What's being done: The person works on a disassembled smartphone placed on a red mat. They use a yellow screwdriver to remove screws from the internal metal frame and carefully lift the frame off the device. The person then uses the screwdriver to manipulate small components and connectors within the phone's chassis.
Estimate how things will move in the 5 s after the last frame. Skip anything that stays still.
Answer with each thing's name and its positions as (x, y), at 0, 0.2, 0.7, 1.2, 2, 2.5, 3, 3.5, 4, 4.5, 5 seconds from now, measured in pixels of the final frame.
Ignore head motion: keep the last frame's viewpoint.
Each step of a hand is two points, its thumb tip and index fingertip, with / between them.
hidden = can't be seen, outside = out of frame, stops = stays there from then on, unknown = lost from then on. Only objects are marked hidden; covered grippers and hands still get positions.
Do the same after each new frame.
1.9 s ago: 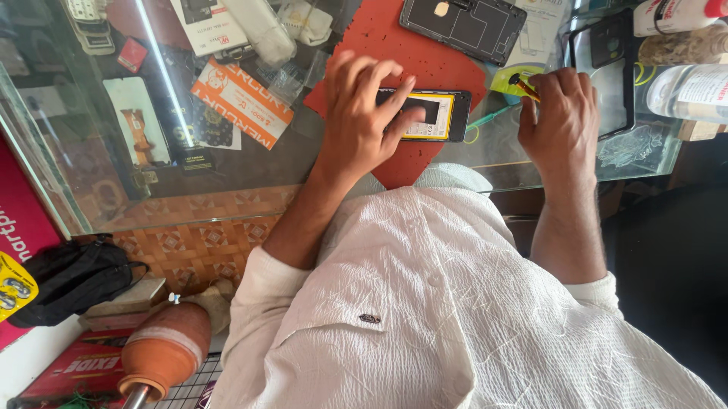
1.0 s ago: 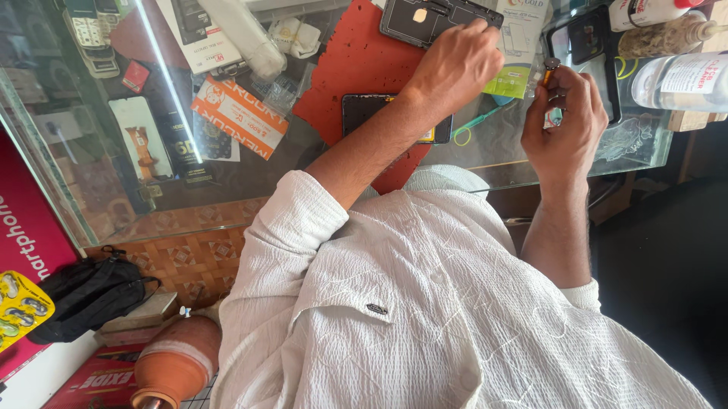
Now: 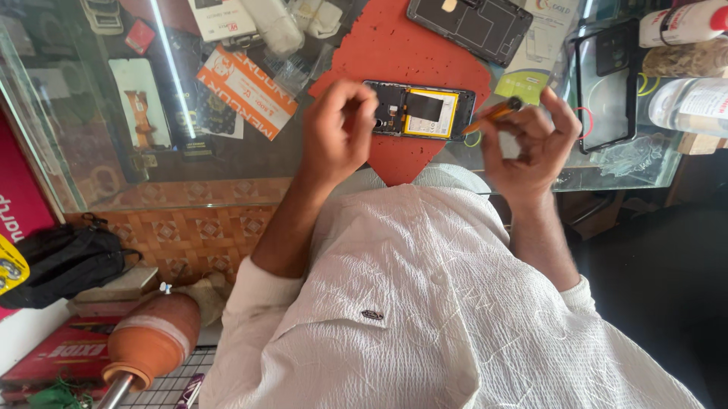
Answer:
yellow screwdriver: (490, 116) (438, 160) (437, 153) (443, 164) (426, 172) (418, 149) (418, 137) (408, 134) (409, 138) (410, 133) (404, 141)
left hand: (371, 103)/(365, 95) (352, 137)/(339, 121) (380, 157)/(362, 133) (385, 157)/(364, 131) (395, 165)/(377, 143) (395, 149)/(380, 123) (383, 142)/(385, 120) (369, 130)/(360, 100) (386, 138)/(375, 103) stops
right hand: (484, 126)/(531, 102) (429, 162)/(450, 155) (425, 161)/(454, 149) (427, 169)/(473, 166) (413, 174)/(451, 173) (416, 150)/(427, 146) (418, 143)/(424, 132) (403, 142)/(422, 128) (393, 148)/(417, 136) (396, 145)/(422, 133) (400, 145)/(417, 137)

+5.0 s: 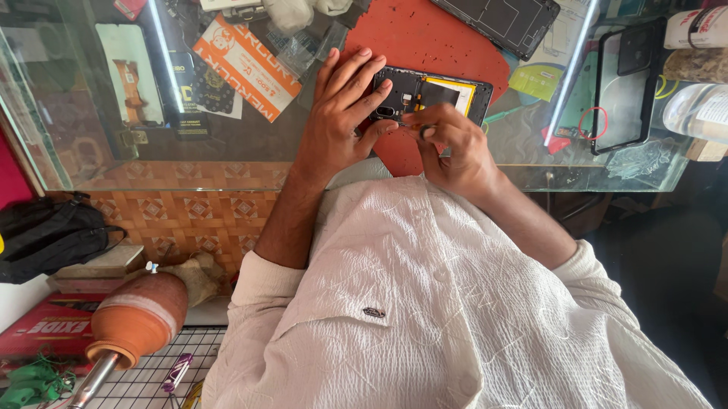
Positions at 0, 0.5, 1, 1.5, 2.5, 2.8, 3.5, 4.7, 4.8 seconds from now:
yellow screwdriver: (419, 128) (418, 126) (430, 123) (428, 120) (426, 122) (431, 124) (546, 15) (528, 59) (534, 73)
black phone back cover: (499, 15) (499, 15) (499, 15) (499, 15) (499, 15) (499, 15) (494, 11) (385, 43) (386, 41)
left hand: (399, 123)/(390, 84) (399, 123)/(388, 85) (386, 114)/(388, 84) (381, 110)/(388, 84) (381, 109)/(388, 85) (380, 111)/(388, 84) (399, 134)/(397, 89) (371, 9)/outside (374, 7)/outside
right hand: (413, 132)/(434, 126) (415, 136)/(433, 124) (412, 131)/(445, 122) (413, 125)/(440, 119) (410, 130)/(438, 126) (413, 125)/(439, 124) (503, 61)/outside (515, 68)/(521, 53) (522, 80)/(526, 65)

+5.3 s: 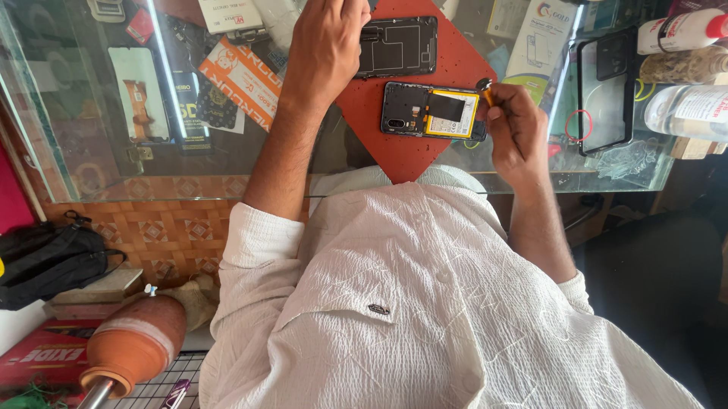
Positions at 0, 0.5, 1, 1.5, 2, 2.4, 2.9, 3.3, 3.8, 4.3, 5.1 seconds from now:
yellow screwdriver: (488, 95) (503, 106) (460, 129) (446, 117) (445, 116) (442, 117) (433, 120) (405, 92) stops
left hand: (364, 10)/(360, 9) (384, 94)/(375, 84) (411, 127)/(388, 107) (404, 117)/(380, 99) (406, 119)/(380, 96) (406, 118)/(381, 97) (402, 115)/(379, 95) (381, 116)/(367, 82) (376, 116)/(366, 83) (386, 113)/(364, 79) (386, 112)/(367, 78)
right hand: (497, 107)/(492, 95) (481, 107)/(539, 86) (443, 135)/(508, 127) (433, 125)/(476, 117) (434, 124)/(481, 113) (430, 126)/(476, 115) (426, 124)/(456, 117) (408, 105)/(418, 86) stops

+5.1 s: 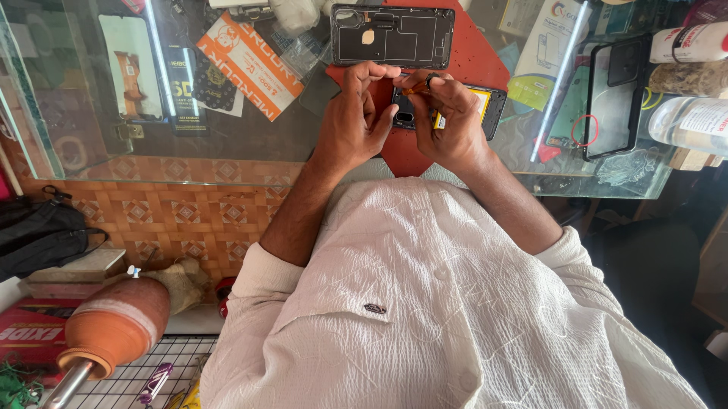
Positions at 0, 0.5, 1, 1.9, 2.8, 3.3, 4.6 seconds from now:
yellow screwdriver: (417, 87) (416, 89) (414, 90) (413, 91) (408, 93) (405, 98) (412, 94)
left hand: (394, 108)/(378, 71) (394, 108)/(379, 72) (394, 108)/(378, 71) (393, 108)/(379, 70) (397, 109)/(376, 68) (365, 60)/(365, 50) (377, 99)/(358, 80)
right hand: (418, 100)/(434, 79) (418, 102)/(429, 85) (416, 101)/(426, 84) (414, 103)/(427, 83) (394, 104)/(419, 92) (397, 109)/(421, 98) (402, 101)/(428, 89)

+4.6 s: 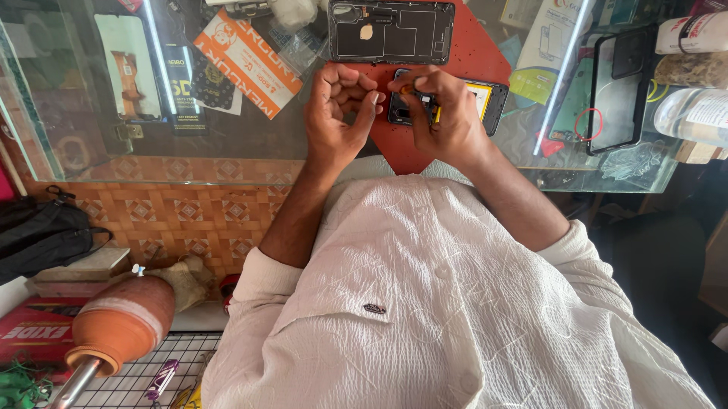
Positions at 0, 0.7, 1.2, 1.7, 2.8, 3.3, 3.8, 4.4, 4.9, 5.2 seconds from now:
yellow screwdriver: (409, 89) (450, 105) (453, 95) (469, 68) (466, 70) (462, 67) (462, 79) stops
left hand: (374, 95)/(355, 76) (408, 110)/(381, 78) (421, 97)/(400, 59) (420, 95)/(428, 51) (435, 132)/(424, 84) stops
right hand: (400, 97)/(425, 84) (426, 113)/(485, 101) (444, 96)/(477, 93) (459, 80)/(491, 67) (448, 73)/(486, 60) (449, 80)/(485, 70) (443, 75)/(481, 73) (440, 75)/(483, 65) (443, 83)/(474, 72) (443, 81)/(481, 71)

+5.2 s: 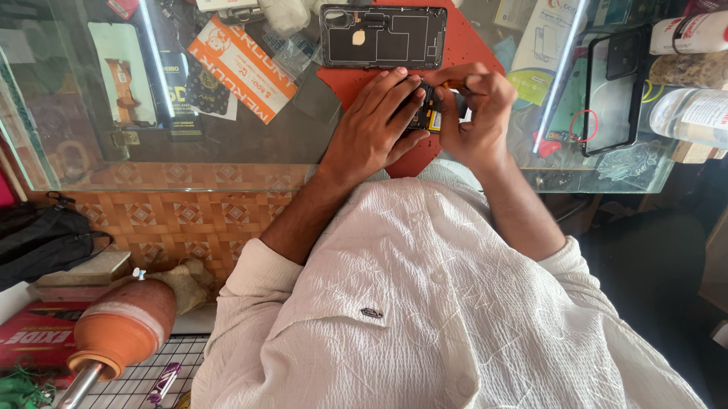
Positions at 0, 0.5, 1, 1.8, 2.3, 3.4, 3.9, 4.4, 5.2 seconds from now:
yellow screwdriver: (455, 83) (458, 87) (462, 82) (462, 79) (457, 74) (491, 91) (510, 107) (490, 127) (479, 134)
left hand: (428, 134)/(418, 94) (429, 135)/(419, 93) (429, 134)/(420, 92) (430, 132)/(421, 91) (432, 132)/(420, 91) outside (397, 83)/(389, 75) (423, 118)/(418, 107) (432, 126)/(421, 117)
right hand: (436, 89)/(473, 79) (437, 86)/(477, 83) (443, 91)/(484, 84) (438, 80)/(471, 74) (441, 86)/(475, 79) (467, 95)/(518, 93) (479, 106)/(544, 110) (461, 126)/(530, 131) (453, 132)/(518, 145)

